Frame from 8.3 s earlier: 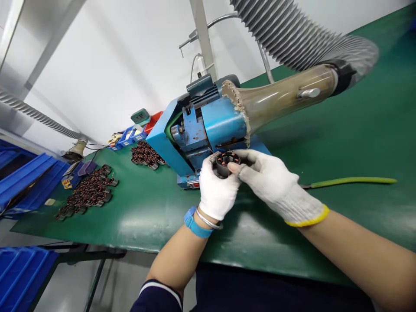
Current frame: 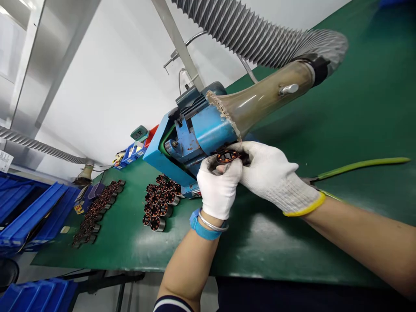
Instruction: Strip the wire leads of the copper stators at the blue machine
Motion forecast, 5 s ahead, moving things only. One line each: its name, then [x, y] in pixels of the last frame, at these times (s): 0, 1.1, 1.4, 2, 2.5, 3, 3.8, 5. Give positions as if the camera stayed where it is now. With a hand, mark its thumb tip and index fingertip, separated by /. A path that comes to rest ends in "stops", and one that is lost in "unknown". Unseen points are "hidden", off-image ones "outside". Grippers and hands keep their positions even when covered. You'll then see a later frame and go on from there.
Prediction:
copper-wound stator: [226, 159] [225, 190] [224, 189] [226, 165] [226, 161] [225, 160] [227, 185] [214, 227]
left hand: [242, 155]/[227, 156] [245, 202]/[227, 179] [246, 194]/[223, 178] [250, 163]/[227, 157] [244, 155]/[228, 156] [245, 152]/[226, 156] [254, 182]/[224, 171] [242, 242]/[219, 215]

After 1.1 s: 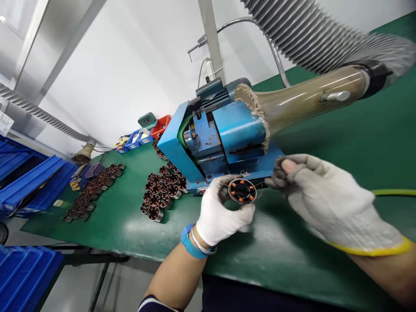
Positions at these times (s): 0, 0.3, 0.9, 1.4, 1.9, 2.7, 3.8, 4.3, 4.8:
copper-wound stator: [241, 192] [239, 189] [245, 166] [247, 161] [247, 160] [244, 186] [222, 227] [107, 216] hidden
left hand: [257, 207]/[240, 180] [259, 199]/[235, 178] [270, 168]/[243, 157] [265, 158]/[246, 157] [267, 155]/[244, 157] [271, 188]/[238, 172] [245, 245]/[223, 215] [152, 230]/[138, 216] [220, 213]/[217, 213]
right hand: [269, 161]/[276, 168] [245, 190]/[244, 176] [253, 165]/[245, 153] [255, 159]/[247, 151] [256, 156]/[248, 152] [253, 172]/[255, 165] [240, 206]/[238, 198] unknown

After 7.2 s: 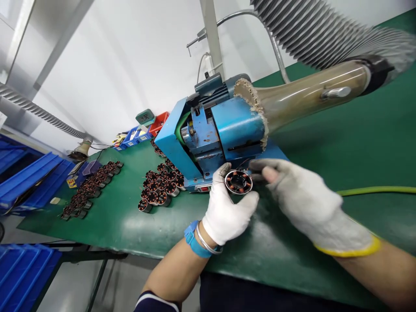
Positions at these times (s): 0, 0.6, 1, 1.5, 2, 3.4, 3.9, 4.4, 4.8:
copper-wound stator: [238, 183] [244, 159] [245, 158] [261, 190] [241, 186] [176, 242] [92, 209] hidden hidden
copper-wound stator: hidden hidden hidden hidden hidden hidden [146, 208] [232, 223] [246, 179]
left hand: [258, 191]/[234, 168] [260, 162]/[244, 155] [259, 159]/[242, 155] [277, 191]/[247, 179] [262, 190]/[237, 175] [190, 250]/[176, 228] [153, 211]/[148, 209] [231, 243]/[229, 225] [270, 193]/[247, 169]
right hand: [253, 168]/[254, 165] [241, 158]/[233, 155] [243, 157]/[234, 155] [250, 179]/[244, 172] unknown

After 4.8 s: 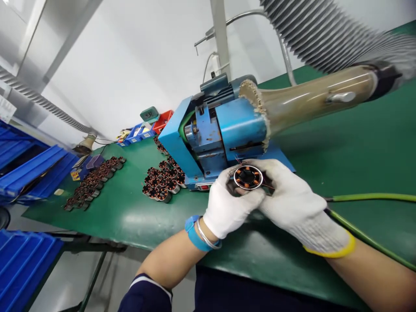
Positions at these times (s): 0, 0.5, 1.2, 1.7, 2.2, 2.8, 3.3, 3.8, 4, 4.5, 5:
copper-wound stator: [247, 179] [242, 203] [246, 165] [248, 157] [249, 181] [237, 177] [243, 163] [243, 158] [242, 157] [244, 190] [237, 170]
left hand: [270, 194]/[249, 169] [248, 221]/[247, 202] [260, 170]/[248, 159] [265, 157]/[251, 153] [279, 198]/[239, 171] [256, 184]/[230, 162] [273, 167]/[241, 154] [270, 164]/[245, 153] [269, 163]/[245, 152] [269, 203]/[240, 180] [264, 176]/[239, 161]
right hand: [246, 188]/[240, 166] [245, 187]/[240, 191] [237, 179]/[242, 155] [245, 167]/[244, 151] [249, 191]/[248, 162] [252, 171]/[251, 167] [244, 165]/[239, 151] [243, 160]/[235, 151] [243, 160]/[235, 152] [254, 175]/[252, 179] [243, 167]/[241, 159]

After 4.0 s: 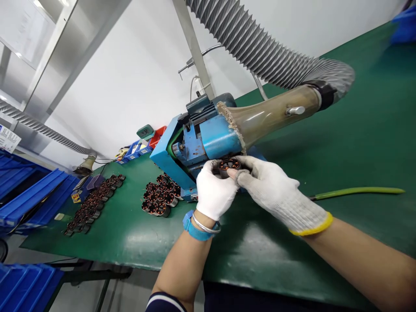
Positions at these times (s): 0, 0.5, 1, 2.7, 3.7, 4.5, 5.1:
copper-wound stator: [228, 167] [232, 199] [225, 180] hidden hidden hidden hidden
copper-wound stator: hidden hidden hidden [142, 211] [236, 168] [224, 193] [239, 196]
left hand: [250, 171]/[229, 162] [256, 209]/[229, 189] [247, 183]/[225, 171] [148, 207]/[143, 205] [247, 174]/[232, 164] [247, 201]/[216, 184] [254, 209]/[235, 185]
right hand: [228, 170]/[221, 163] [237, 184]/[237, 187] [229, 177]/[228, 169] unknown

